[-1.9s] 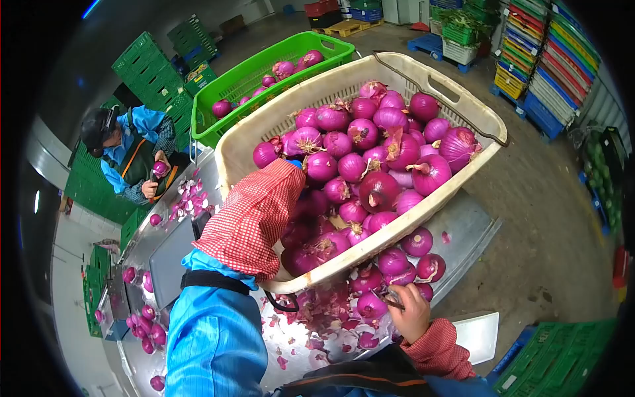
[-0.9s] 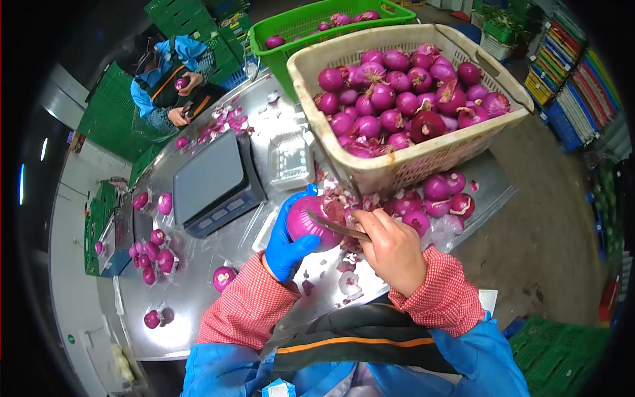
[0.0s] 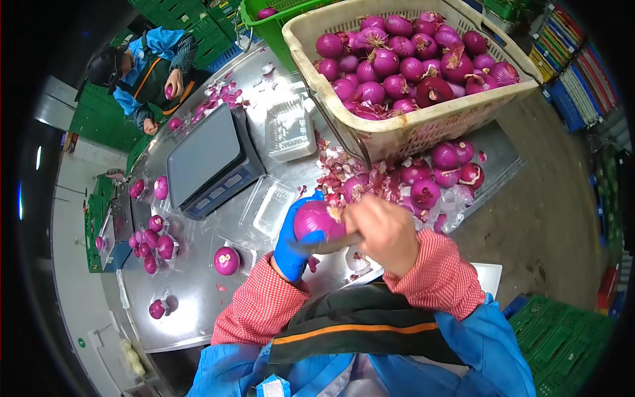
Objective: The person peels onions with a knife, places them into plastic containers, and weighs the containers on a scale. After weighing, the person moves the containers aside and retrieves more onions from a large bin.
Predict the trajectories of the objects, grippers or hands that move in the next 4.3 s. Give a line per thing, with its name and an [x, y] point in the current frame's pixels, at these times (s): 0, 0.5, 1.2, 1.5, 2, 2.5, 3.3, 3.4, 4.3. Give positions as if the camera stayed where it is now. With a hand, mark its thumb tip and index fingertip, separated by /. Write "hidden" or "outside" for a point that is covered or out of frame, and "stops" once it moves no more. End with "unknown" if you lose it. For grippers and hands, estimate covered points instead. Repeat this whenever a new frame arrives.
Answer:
curved knife: [329, 244] [336, 216] [344, 210] [353, 203] [331, 233] [353, 203] [291, 228] [281, 230] [272, 244]
large purple onion: [319, 224] [320, 216] [332, 216] [332, 213] [317, 233] [305, 242] [213, 275] [204, 277] [163, 294]
left hand: [323, 232]/[314, 201] [341, 244]/[299, 190] [351, 241]/[318, 192] [329, 225]/[323, 199] [348, 252]/[322, 204] [342, 257]/[316, 209] [245, 278]/[229, 256] [231, 273]/[214, 259] [197, 277]/[181, 270]
right hand: [351, 223]/[353, 218] [362, 221]/[359, 208] [355, 209]/[363, 198] [353, 217]/[353, 207] [361, 224]/[352, 208] [344, 227]/[342, 204] [290, 249]/[296, 254] [280, 251]/[285, 256] [273, 264]/[278, 266]

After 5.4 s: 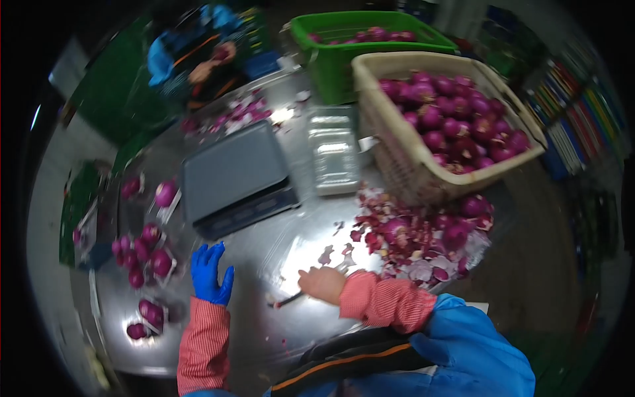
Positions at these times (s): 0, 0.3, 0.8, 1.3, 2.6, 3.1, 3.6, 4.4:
curved knife: [290, 299] [323, 298] [416, 254] [427, 256] [432, 236] [392, 269] [423, 250] [386, 317]
clear plastic container: [310, 279] [307, 262] stops
purple onion with roots: hidden hidden hidden hidden [394, 248] [376, 272] [380, 267] [292, 272]
left hand: [230, 270]/[222, 247] [338, 187]/[349, 157] [432, 124]/[429, 107] [429, 115]/[422, 104] [402, 291]/[384, 223] [390, 287]/[375, 248] [401, 284]/[380, 242] [322, 236]/[324, 204]
right hand: [310, 287]/[310, 283] [344, 294]/[341, 283] [430, 258]/[430, 248] [439, 258]/[438, 250] [428, 247]/[404, 236] [418, 263]/[415, 251] [418, 257]/[422, 241] [399, 324]/[395, 318]

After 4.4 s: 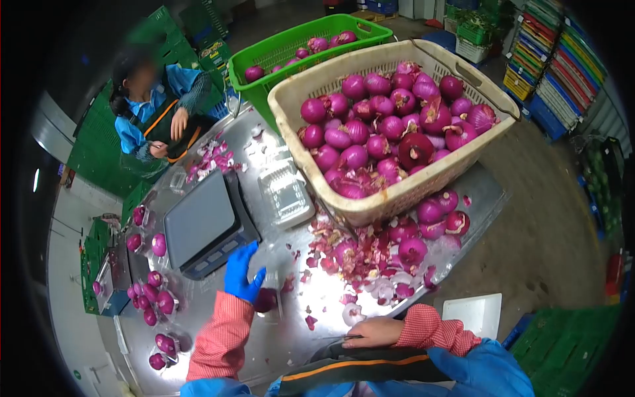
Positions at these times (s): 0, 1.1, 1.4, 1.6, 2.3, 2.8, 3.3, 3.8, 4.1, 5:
curved knife: [337, 340] [376, 273] [391, 240] [323, 273] [327, 282] [337, 260] [335, 283] [349, 280] [330, 290] [272, 222]
clear plastic container: [266, 296] [266, 296] [266, 296] [266, 296] [266, 296] [266, 296] [266, 296] [266, 296] [266, 296] [174, 321]
purple onion with roots: [264, 300] [264, 300] [264, 300] [264, 300] [264, 300] [264, 300] [264, 300] [264, 300] [240, 308] [172, 325]
purple onion with ragged top: hidden [336, 86] [316, 205] [300, 266] [293, 302] [315, 290] [321, 293] [276, 285] [260, 284] [173, 310]
left hand: [261, 273]/[254, 246] [346, 101]/[323, 78] [327, 229]/[307, 178] [323, 289]/[298, 238] [309, 320]/[291, 272] [329, 311]/[307, 262] [337, 306]/[309, 270] [293, 294]/[263, 269] [279, 299]/[245, 274] [201, 310]/[175, 293]
right hand: [347, 348]/[352, 340] [388, 275]/[384, 269] [384, 253]/[379, 246] [352, 274]/[349, 264] [345, 284]/[339, 272] [336, 277]/[330, 287] [358, 285]/[356, 273] [342, 294]/[344, 279] [327, 302]/[328, 295] [295, 217]/[291, 213]

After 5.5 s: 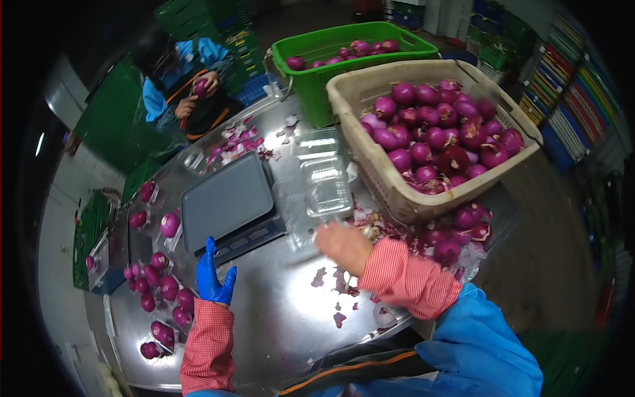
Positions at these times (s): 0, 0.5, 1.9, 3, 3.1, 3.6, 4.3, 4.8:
curved knife: [304, 258] [343, 330] [422, 245] [436, 243] [443, 248] [415, 280] [451, 263] [401, 270]
clear plastic container: [310, 230] [343, 282] hidden hidden hidden hidden hidden [306, 274]
light purple onion: hidden hidden [416, 241] [413, 272] [416, 266] [412, 276] [422, 274] [333, 310]
left hand: [234, 271]/[210, 241] [354, 163]/[363, 128] [426, 249]/[405, 214] [403, 293]/[414, 246] [414, 289]/[392, 233] [420, 294]/[403, 246] [429, 291]/[418, 246] [326, 312]/[332, 286]
right hand: [328, 247]/[326, 244] [357, 313]/[359, 305] [448, 247]/[447, 231] [433, 266]/[420, 244] [435, 264]/[416, 249] [438, 280]/[437, 269] [445, 268]/[448, 250] [391, 275]/[398, 262]

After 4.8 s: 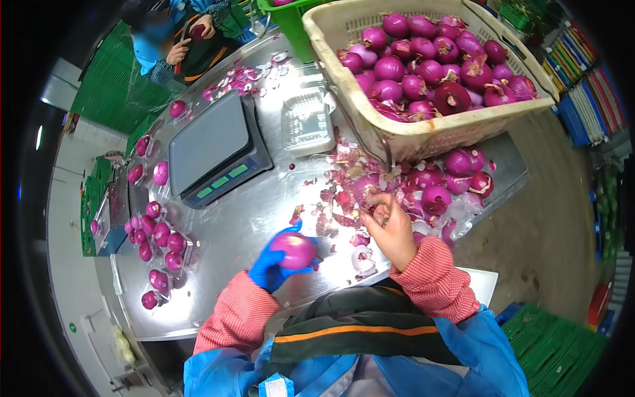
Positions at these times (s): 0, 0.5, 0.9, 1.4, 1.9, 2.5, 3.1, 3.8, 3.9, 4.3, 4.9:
curved knife: [375, 212] [301, 239] [321, 233] [388, 242] [420, 220] [462, 203] [400, 177] [389, 194] [375, 213] [347, 233] [390, 206]
light purple onion: [293, 251] [290, 211] [269, 236] [270, 224] stops
dark red onion: hidden hidden hidden [365, 52] [383, 55] [402, 58] [379, 180] [349, 214] [340, 214] [333, 229] [335, 229]
left hand: [283, 253]/[299, 225] [291, 218]/[284, 192] [270, 246]/[262, 223] [369, 55]/[376, 31] [371, 63]/[371, 48] [416, 59]/[413, 43] [407, 217]/[400, 137] [363, 248]/[347, 182] [352, 242]/[339, 192] [351, 253]/[345, 213] [350, 250]/[343, 205]
right hand: [363, 216]/[373, 203] [305, 247]/[302, 237] [329, 244]/[331, 237] [386, 226]/[388, 215] [417, 212]/[420, 204] [468, 203]/[461, 198] [432, 185]/[433, 166] [382, 214]/[364, 220] [372, 225]/[369, 220] [383, 233]/[379, 217] [379, 222]/[388, 194]

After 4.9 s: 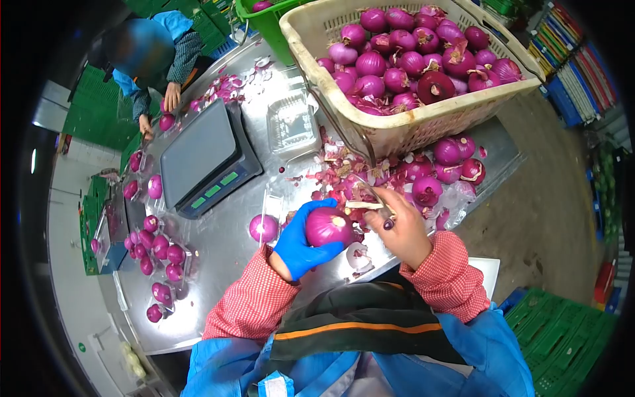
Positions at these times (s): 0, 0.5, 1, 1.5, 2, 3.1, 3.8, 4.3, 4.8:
curved knife: [377, 200] [357, 237] [345, 224] [358, 229] [387, 215] [386, 181] [346, 221] [338, 228] [370, 218]
light purple onion: [264, 228] [248, 214] [233, 199] [258, 227] stops
dark red onion: [328, 228] [257, 204] [287, 206] stops
large red onion with stem: hidden hidden hidden hidden [400, 125] [331, 143] [323, 227] [330, 223] [346, 223]
left hand: [340, 248]/[330, 204] [268, 206]/[252, 186] [227, 194]/[229, 193] [254, 112]/[252, 92] [409, 128]/[398, 112] [295, 126]/[340, 122] [290, 211]/[327, 201] [296, 211]/[336, 204] [315, 208]/[352, 201]
right hand: [367, 218]/[373, 189] [362, 245]/[364, 225] [370, 239]/[365, 216] [374, 244]/[383, 240] [403, 222]/[406, 214] [398, 188]/[396, 172] [372, 215]/[366, 194] [371, 224]/[367, 204] [393, 217]/[391, 198]

